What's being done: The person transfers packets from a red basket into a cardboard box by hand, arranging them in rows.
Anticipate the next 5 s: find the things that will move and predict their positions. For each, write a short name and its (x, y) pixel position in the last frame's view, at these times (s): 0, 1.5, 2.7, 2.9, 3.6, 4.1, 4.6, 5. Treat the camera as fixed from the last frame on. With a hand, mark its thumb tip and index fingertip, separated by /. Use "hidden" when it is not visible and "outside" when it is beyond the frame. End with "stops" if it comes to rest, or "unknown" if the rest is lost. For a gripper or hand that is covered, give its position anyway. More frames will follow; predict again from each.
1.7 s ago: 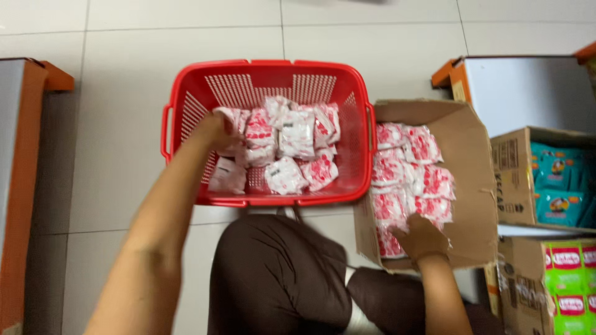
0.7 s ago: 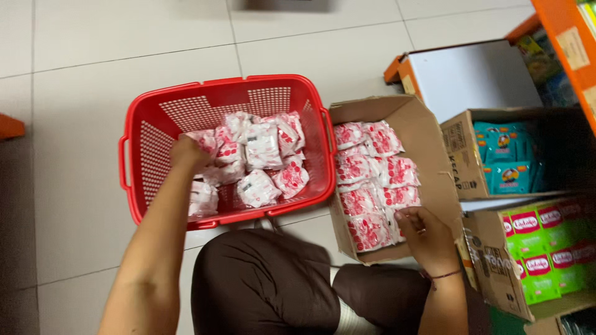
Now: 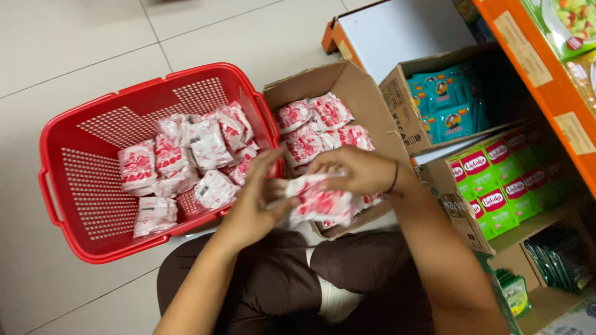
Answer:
red and white packet: (155, 215) (154, 202) (325, 174) stops
red and white packet: (138, 166) (138, 166) (138, 166) (138, 166) (128, 160) (295, 187) (371, 153) (365, 160)
left hand: (299, 205)/(286, 151) (157, 203)/(157, 199) (205, 176)/(194, 152) (134, 171)/(124, 160) (119, 173)/(131, 167) (282, 222)/(294, 185) (235, 232)/(236, 213) (133, 179)/(128, 164)
right hand: (316, 192)/(308, 176) (357, 182)/(358, 172) (331, 173)/(342, 164) (329, 168)/(345, 160) (357, 178)/(357, 172) (307, 217)/(303, 188) (375, 155)/(381, 153) (369, 162)/(389, 162)

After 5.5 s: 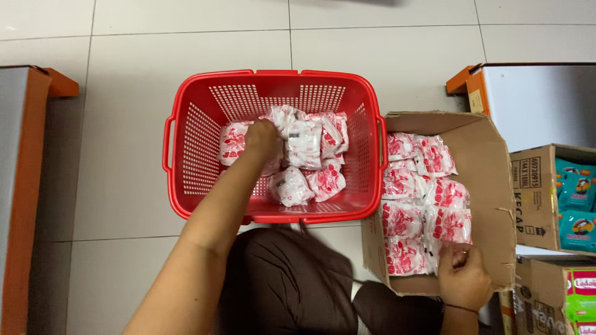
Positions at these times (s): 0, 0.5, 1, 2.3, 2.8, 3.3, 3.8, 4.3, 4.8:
red and white packet: (268, 140) (248, 135) (382, 219) (448, 226) stops
red and white packet: (235, 142) (235, 142) (235, 142) (234, 139) (403, 222) (438, 151) (438, 159) stops
red and white packet: hidden hidden hidden hidden (240, 145) (240, 145) (240, 145) (238, 142) (289, 209)
left hand: (279, 132)/(265, 136) (236, 146)/(239, 148) (400, 275)/(399, 255) (232, 130)/(222, 135) (392, 243)/(395, 230) (315, 239)/(320, 222) (239, 148)/(237, 136) (245, 145)/(244, 137) (292, 190)/(291, 184)
right hand: (447, 244)/(455, 252) (448, 247)/(450, 243) (397, 251)/(395, 239) (452, 260)/(441, 264) (390, 265)/(382, 242) (438, 151)/(443, 150) (499, 283)/(467, 257) (515, 282)/(479, 253) (435, 274)/(420, 243)

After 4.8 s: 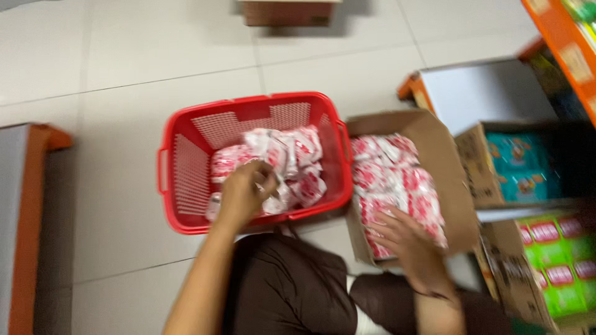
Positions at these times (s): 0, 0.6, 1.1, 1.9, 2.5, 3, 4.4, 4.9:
red and white packet: (271, 191) (368, 144) stops
red and white packet: (247, 179) (247, 179) (253, 180) (333, 233) (436, 177) (415, 173) stops
red and white packet: (215, 206) (215, 206) (215, 206) (215, 206) (215, 206) (215, 206) (393, 225) (428, 207)
left hand: (274, 180)/(272, 175) (325, 206)/(326, 187) (244, 199)/(249, 184) (318, 241)/(316, 240) (184, 209)/(180, 203) (210, 190)/(205, 175) (282, 222)/(291, 212) (229, 190)/(223, 176)
right hand: (403, 230)/(390, 210) (374, 142)/(373, 148) (418, 210)/(405, 204) (348, 252)/(337, 235) (444, 186)/(446, 174) (394, 194)/(400, 184) (402, 218)/(407, 209) (392, 209)/(408, 202)

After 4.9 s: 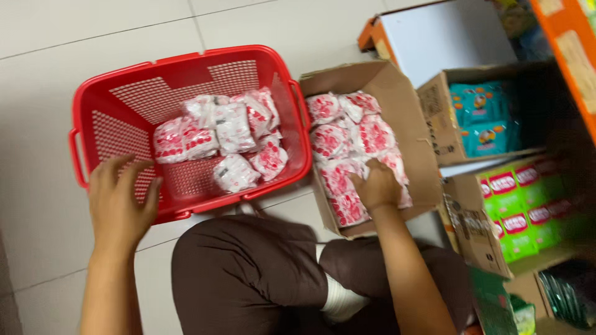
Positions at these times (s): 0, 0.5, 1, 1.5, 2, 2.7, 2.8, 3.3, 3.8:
red and white packet: (170, 140) (173, 139) (161, 146) (310, 240) (352, 204) (358, 208) stops
red and white packet: (199, 138) (199, 138) (199, 138) (199, 138) (199, 138) (201, 143) (199, 142) (187, 154) (333, 252)
left hand: (158, 179)/(147, 163) (183, 160)/(169, 134) (148, 148)/(152, 150) (288, 274)/(305, 259) (230, 239)/(237, 222) (202, 145)/(186, 144) (203, 147)/(184, 150) (182, 177)/(179, 162) (336, 260)/(325, 239)
right hand: (352, 175)/(367, 166) (390, 211)/(398, 191) (407, 199)/(402, 190) (327, 236)/(317, 223) (370, 202)/(372, 189) (419, 225)/(425, 213) (420, 218)/(424, 207) (375, 206)/(382, 189) (346, 255)/(338, 248)

